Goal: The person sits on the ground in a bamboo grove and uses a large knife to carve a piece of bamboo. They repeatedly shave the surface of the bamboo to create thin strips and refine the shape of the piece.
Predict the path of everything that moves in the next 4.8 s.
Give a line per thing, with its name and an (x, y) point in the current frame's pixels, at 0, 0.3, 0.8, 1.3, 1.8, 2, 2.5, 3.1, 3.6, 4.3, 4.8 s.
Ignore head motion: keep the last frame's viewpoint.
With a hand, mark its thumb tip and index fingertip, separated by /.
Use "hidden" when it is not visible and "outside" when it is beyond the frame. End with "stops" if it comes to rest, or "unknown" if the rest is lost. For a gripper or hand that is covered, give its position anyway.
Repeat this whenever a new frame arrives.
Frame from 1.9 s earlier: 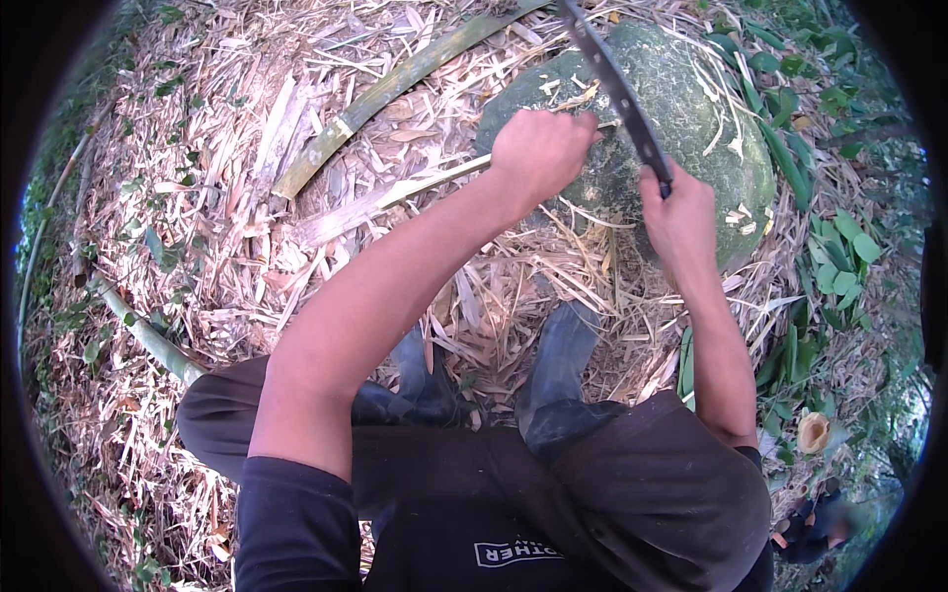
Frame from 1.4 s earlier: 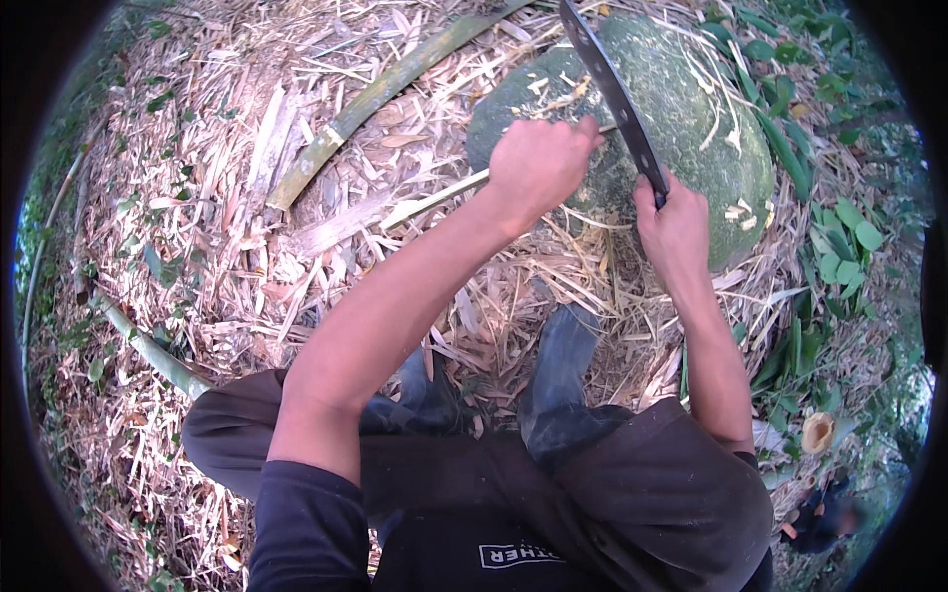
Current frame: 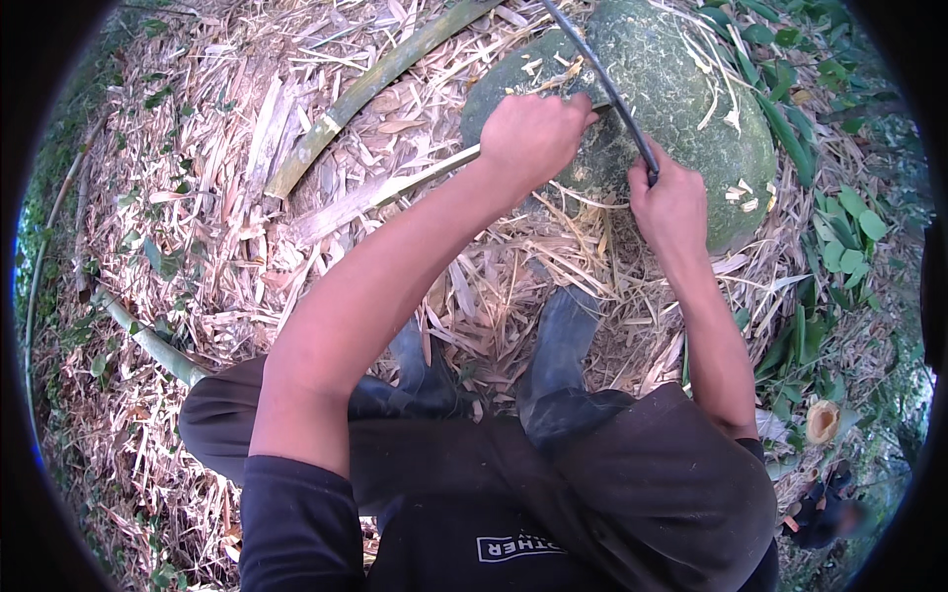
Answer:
large knife with holes in the blade: (619, 107) (620, 108) (650, 114) (639, 121) (630, 114) (630, 110) (611, 96) (610, 99) (649, 131) (668, 195) (566, 202)
pale flat bamboo strip: (474, 152) (475, 152) (482, 158) (471, 155) (457, 157) (451, 152) (450, 148) (443, 152) (500, 256) (541, 295) (562, 226)
left hand: (597, 121)/(565, 115) (594, 121)/(563, 116) (567, 127)/(561, 120) (588, 124)/(559, 119) (583, 118)/(557, 131) (590, 110)/(565, 127) (592, 108)/(574, 120) (589, 104)/(578, 115) (521, 162)/(549, 166) (534, 317)/(559, 301) (544, 216)/(573, 237)
right hand: (643, 162)/(641, 137) (643, 162)/(646, 137) (654, 176)/(655, 147) (641, 172)/(635, 182) (641, 165)/(645, 146) (641, 161)/(644, 141) (631, 144)/(632, 122) (638, 148)/(639, 125) (646, 188)/(644, 169) (661, 286)/(678, 237) (632, 267)/(657, 246)

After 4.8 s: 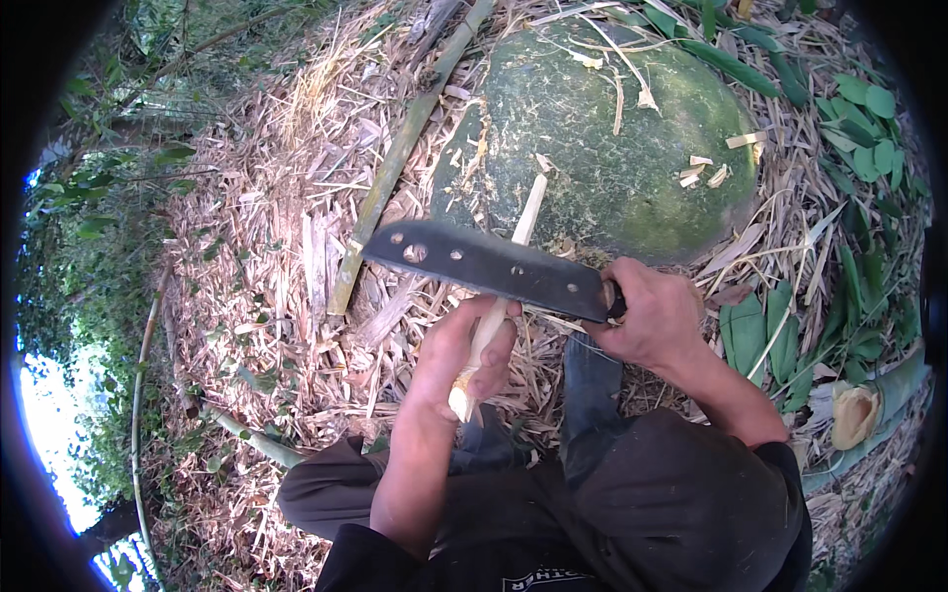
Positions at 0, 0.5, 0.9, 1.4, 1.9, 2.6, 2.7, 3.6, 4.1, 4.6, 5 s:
large knife with holes in the blade: (511, 272) (505, 272) (511, 282) (503, 297) (491, 301) (588, 183) (601, 176) (608, 185) (566, 215) (542, 231) (515, 197)
pale flat bamboo strip: (501, 300) (495, 306) (497, 309) (501, 300) (502, 303) (481, 283) (465, 275) (388, 260) (426, 231) (447, 242) (482, 228)
left hand: (482, 298)/(513, 306) (477, 299)/(503, 317) (480, 294)/(511, 318) (484, 298)/(510, 322) (492, 301)/(518, 326) (472, 307)/(511, 308) (465, 295)/(500, 286) (390, 256)/(395, 222) (358, 248)/(356, 212) (397, 239)/(377, 239) (430, 197)/(418, 258)
right hand: (599, 305)/(617, 275) (592, 307)/(600, 284) (597, 292)/(608, 278) (595, 300)/(601, 283) (590, 299)/(593, 284) (616, 259)/(628, 263) (607, 273)/(622, 282) (593, 300)/(602, 305) (576, 319)/(595, 321) (559, 319)/(579, 323) (566, 299)/(581, 295)

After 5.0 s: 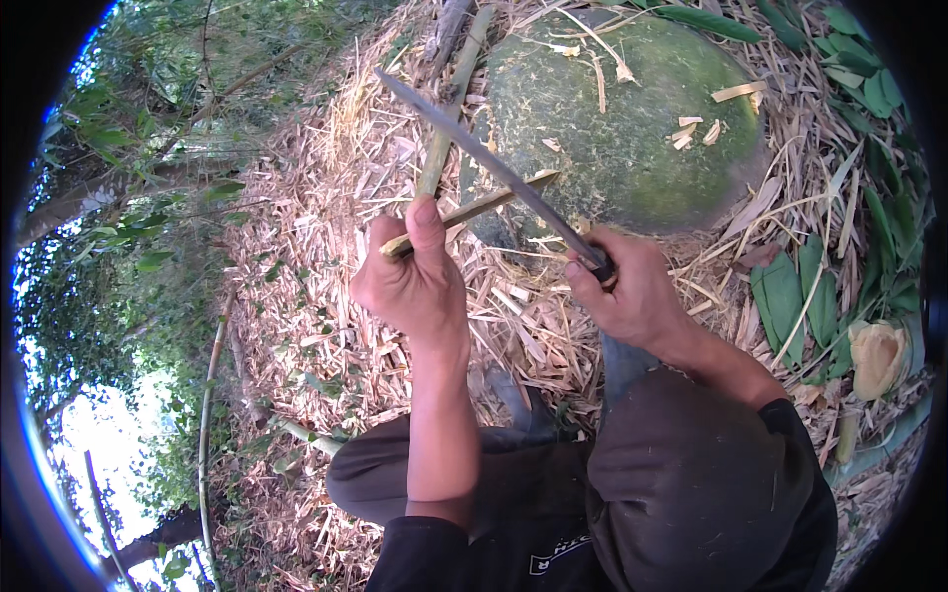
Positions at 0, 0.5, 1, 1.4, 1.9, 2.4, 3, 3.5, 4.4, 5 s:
large knife with holes in the blade: (515, 184) (512, 177) (485, 187) (491, 187) (520, 148) (471, 144) (451, 226) (454, 242) (517, 175) (541, 204)
pale flat bamboo strip: (474, 209) (491, 216) (475, 241) (466, 242) (462, 215) (474, 214) (490, 211) (498, 214) (536, 231) (561, 229)
left hand: (425, 190)/(430, 240) (483, 216)/(451, 263) (492, 269)/(440, 272) (460, 270)/(435, 258) (453, 238)/(440, 224) (466, 244)/(451, 227) (455, 261)/(446, 249) (447, 275)/(442, 258) (536, 289)/(534, 281) (573, 317)/(591, 307)
right hand: (571, 266)/(591, 264) (570, 249)/(581, 246) (555, 267)/(567, 258) (563, 258)/(572, 250) (569, 235)/(579, 233) (558, 239)/(574, 232) (544, 273)/(567, 259) (550, 281)/(570, 260) (587, 230)/(604, 220) (601, 259)/(620, 252)

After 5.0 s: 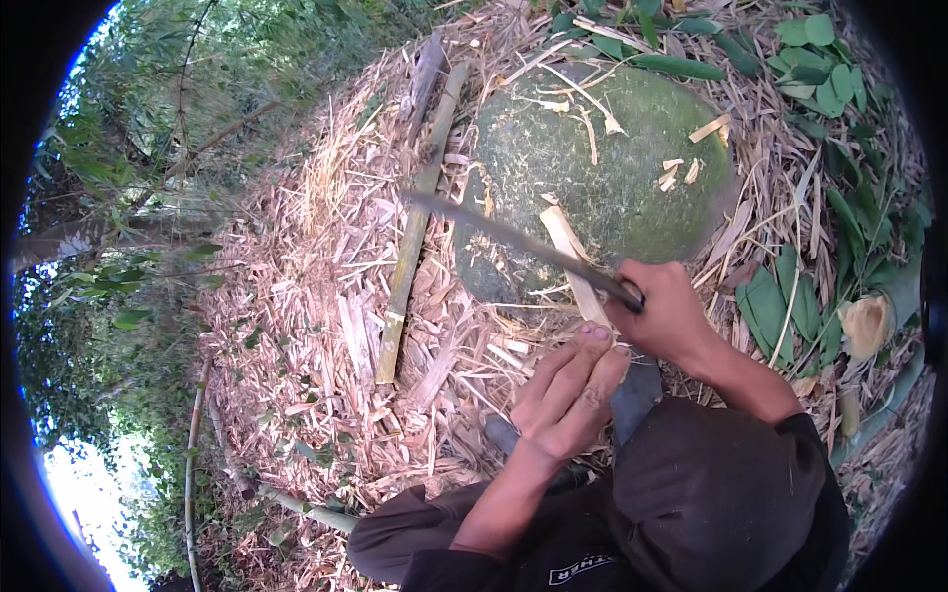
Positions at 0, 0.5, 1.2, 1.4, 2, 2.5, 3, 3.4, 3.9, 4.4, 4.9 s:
large knife with holes in the blade: (545, 253) (546, 210) (493, 326) (521, 237) (553, 241) (563, 219) (571, 200) (614, 232) (654, 266) (657, 263) (659, 241)
pale flat bamboo strip: (579, 274) (572, 271) (520, 277) (495, 287) (502, 288) (477, 287) (433, 309) (430, 403) (413, 358) (469, 330) (423, 306)
left hand: (598, 355)/(618, 342) (595, 344)/(608, 336) (492, 345)/(484, 331) (466, 343)/(466, 333) (472, 345)/(473, 336) (422, 339)/(428, 327) (363, 369)/(360, 347) (395, 417)/(391, 406) (365, 397)/(362, 377) (434, 340)/(415, 324) (421, 330)/(393, 317)
right hand: (607, 299)/(623, 290) (596, 261)/(610, 258) (578, 318)/(594, 307) (579, 299)/(589, 287) (590, 287)/(602, 281) (605, 260)/(618, 259) (605, 255)/(615, 259) (643, 288)/(652, 293) (672, 325)/(677, 338) (679, 321)/(684, 332) (674, 310)/(678, 317)

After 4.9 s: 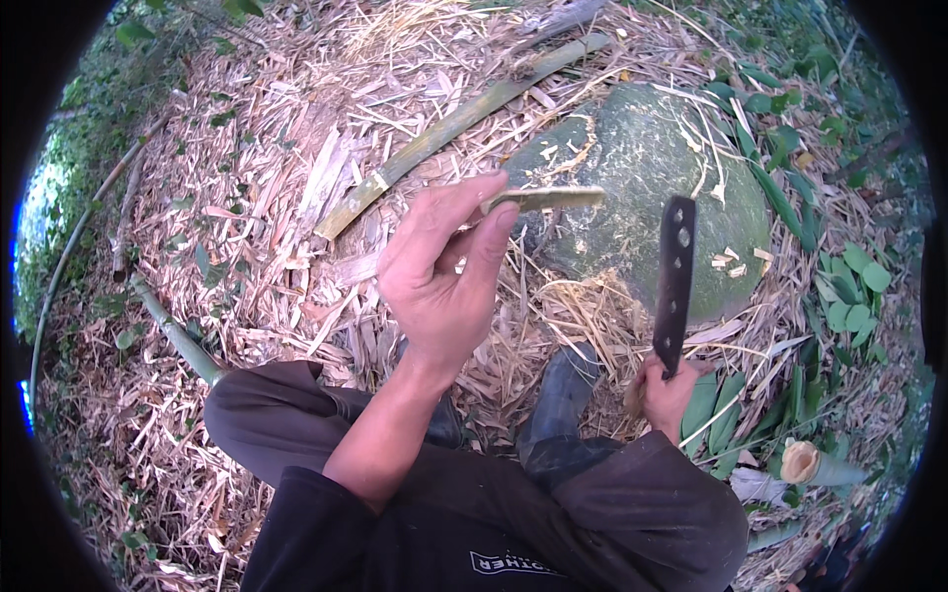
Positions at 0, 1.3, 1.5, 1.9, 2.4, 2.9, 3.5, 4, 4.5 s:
large knife with holes in the blade: (674, 296) (602, 178) (650, 150) (682, 133) (650, 170) (671, 148) (678, 135) (616, 143) (521, 194)
pale flat bamboo strip: (542, 198) (569, 211) (593, 211) (618, 201) (637, 212) (644, 205) (628, 202) (616, 197) (587, 197)
left hand: (514, 218)/(501, 183) (532, 228)/(529, 220) (546, 230)/(545, 222) (570, 217)/(575, 207) (588, 220)/(589, 205) (619, 220)/(621, 208) (599, 215)/(595, 202) (580, 214)/(575, 201) (525, 219)/(515, 212)
right hand: (649, 355)/(645, 363) (626, 271)/(624, 247) (649, 283)/(642, 252) (666, 270)/(659, 240) (656, 272)/(655, 242) (676, 278)/(679, 236) (673, 274)/(672, 234) (642, 275)/(650, 243) (593, 281)/(613, 271)

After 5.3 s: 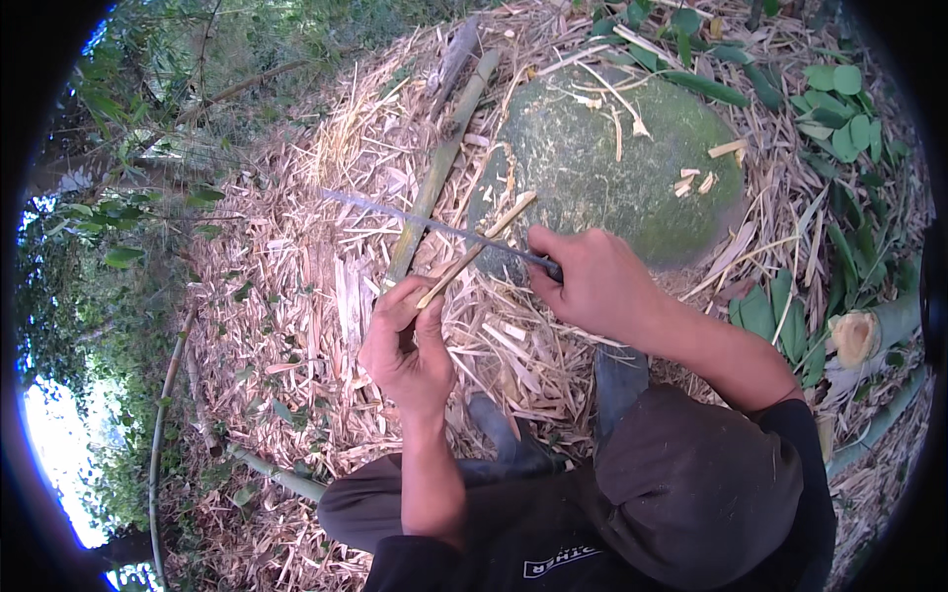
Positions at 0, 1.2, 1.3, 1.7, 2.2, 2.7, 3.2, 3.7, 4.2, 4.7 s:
large knife with holes in the blade: (467, 234) (470, 266) (488, 258) (477, 293) (500, 274) (513, 247) (538, 262) (546, 229) stops
pale flat bamboo strip: (477, 249) (505, 275) (498, 289) (497, 299) (499, 305) (501, 311) (501, 320) (511, 303) (514, 310) (512, 313)
left hand: (435, 302)/(425, 300) (472, 322)/(457, 316) (466, 339)/(451, 334) (464, 360)/(451, 358) (469, 372)/(456, 369) (473, 377)/(460, 374) (461, 378)/(444, 375) (484, 378)/(466, 369) (491, 378)/(476, 372) (490, 379)/(474, 377)
right hand: (538, 288)/(542, 265) (555, 304)/(566, 286) (552, 299)/(562, 283) (549, 324)/(554, 302) (566, 301)/(571, 283) (577, 285)/(581, 271) (595, 290)/(598, 269) (594, 280)/(601, 264) stops

